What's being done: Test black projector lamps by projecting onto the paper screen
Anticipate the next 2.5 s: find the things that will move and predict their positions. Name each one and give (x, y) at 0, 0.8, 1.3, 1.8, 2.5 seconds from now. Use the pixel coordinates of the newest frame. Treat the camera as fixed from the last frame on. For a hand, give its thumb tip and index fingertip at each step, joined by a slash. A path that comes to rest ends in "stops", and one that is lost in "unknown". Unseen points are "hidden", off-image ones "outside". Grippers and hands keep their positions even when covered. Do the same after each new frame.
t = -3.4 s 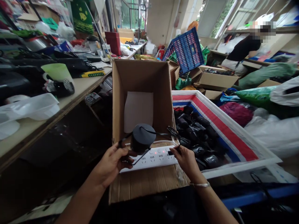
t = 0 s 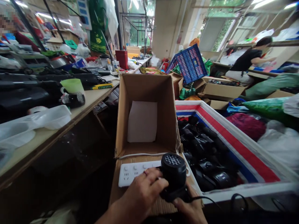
black projector lamp: (173, 175) (233, 212) outside outside outside
left hand: (161, 193)/(173, 186) outside/(222, 208) outside unknown
right hand: (175, 194)/(175, 173) outside outside outside outside

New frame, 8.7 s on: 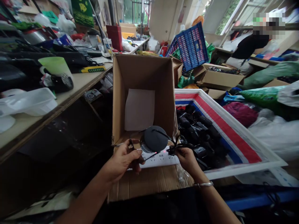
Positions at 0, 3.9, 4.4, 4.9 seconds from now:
black projector lamp: (154, 141) (167, 152) (172, 156) (187, 170)
left hand: (145, 149)/(139, 143) (153, 160)/(151, 153) (159, 174)/(164, 167) (180, 174)/(168, 148)
right hand: (173, 149)/(168, 149) (178, 152)/(177, 150) unknown

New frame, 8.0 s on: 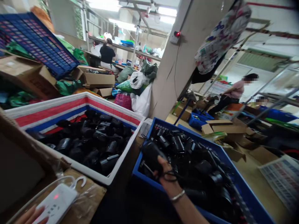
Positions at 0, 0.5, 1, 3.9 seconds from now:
black projector lamp: (151, 169) (171, 158) (148, 165) (97, 213)

